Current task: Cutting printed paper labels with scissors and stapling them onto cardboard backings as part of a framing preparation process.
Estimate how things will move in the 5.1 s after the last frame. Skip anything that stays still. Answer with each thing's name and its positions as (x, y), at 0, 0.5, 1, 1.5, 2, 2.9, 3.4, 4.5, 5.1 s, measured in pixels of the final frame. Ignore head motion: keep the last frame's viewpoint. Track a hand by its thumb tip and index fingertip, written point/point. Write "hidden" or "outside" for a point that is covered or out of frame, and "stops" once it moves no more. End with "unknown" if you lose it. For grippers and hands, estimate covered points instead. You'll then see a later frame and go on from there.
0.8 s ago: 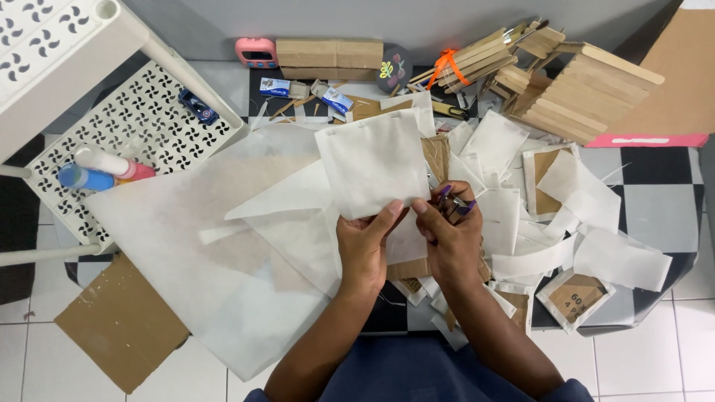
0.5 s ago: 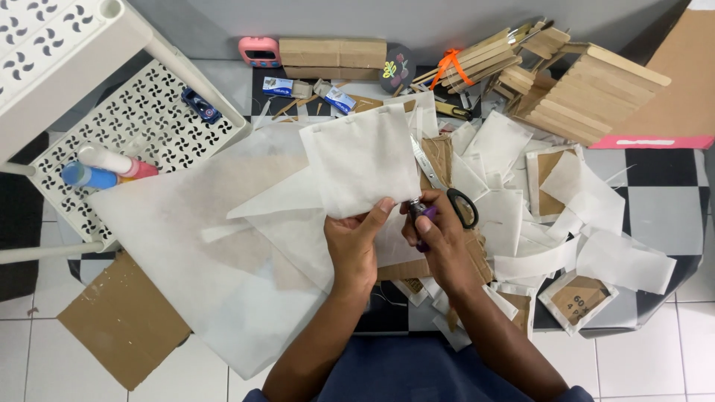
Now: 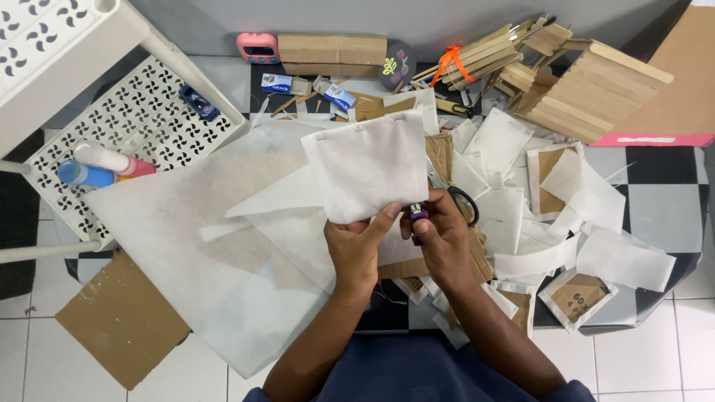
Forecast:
white-wrapped cardboard square: (368, 165) (368, 167) (369, 172) (385, 158) (389, 161) (387, 154) (387, 166) (393, 176) (392, 183)
small purple stapler: (418, 219) (419, 218) (416, 213) (433, 206) (437, 207) (434, 200) (433, 202) (407, 225) (402, 225)
left hand: (400, 210)/(371, 186) (401, 211)/(376, 189) (398, 209)/(372, 190) (376, 204)/(366, 193) (380, 207)/(367, 213) (401, 201)/(394, 190) (395, 204)/(386, 214) (400, 217)/(387, 198) (399, 221)/(389, 199)
right hand: (421, 222)/(415, 202) (420, 220)/(416, 202) (419, 211)/(420, 202) (434, 201)/(434, 194) (437, 205)/(439, 194) (404, 203)/(430, 191) (402, 204)/(428, 189) (401, 235)/(406, 216) (396, 235)/(401, 219)

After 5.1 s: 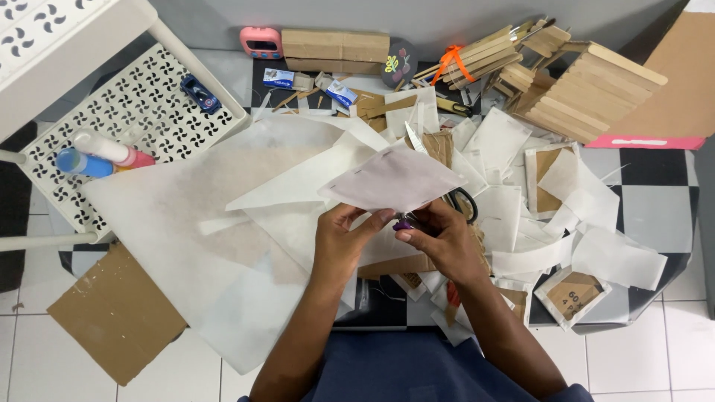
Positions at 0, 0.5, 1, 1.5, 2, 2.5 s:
white-wrapped cardboard square: (393, 180) (389, 176) (379, 159) (387, 175) (401, 169) (401, 165)
small purple stapler: (402, 222) (401, 221) (399, 204) (449, 185) (436, 222) (405, 236)
left hand: (399, 218)/(390, 196) (392, 214)/(381, 195) (368, 190)/(362, 179) (360, 187)/(357, 181) (399, 209)/(385, 185) (385, 200)/(384, 201)
right hand: (396, 232)/(401, 216) (396, 228)/(402, 218) (400, 211)/(400, 201) (419, 187)/(433, 175) (428, 217)/(430, 198) (410, 220)/(408, 218)

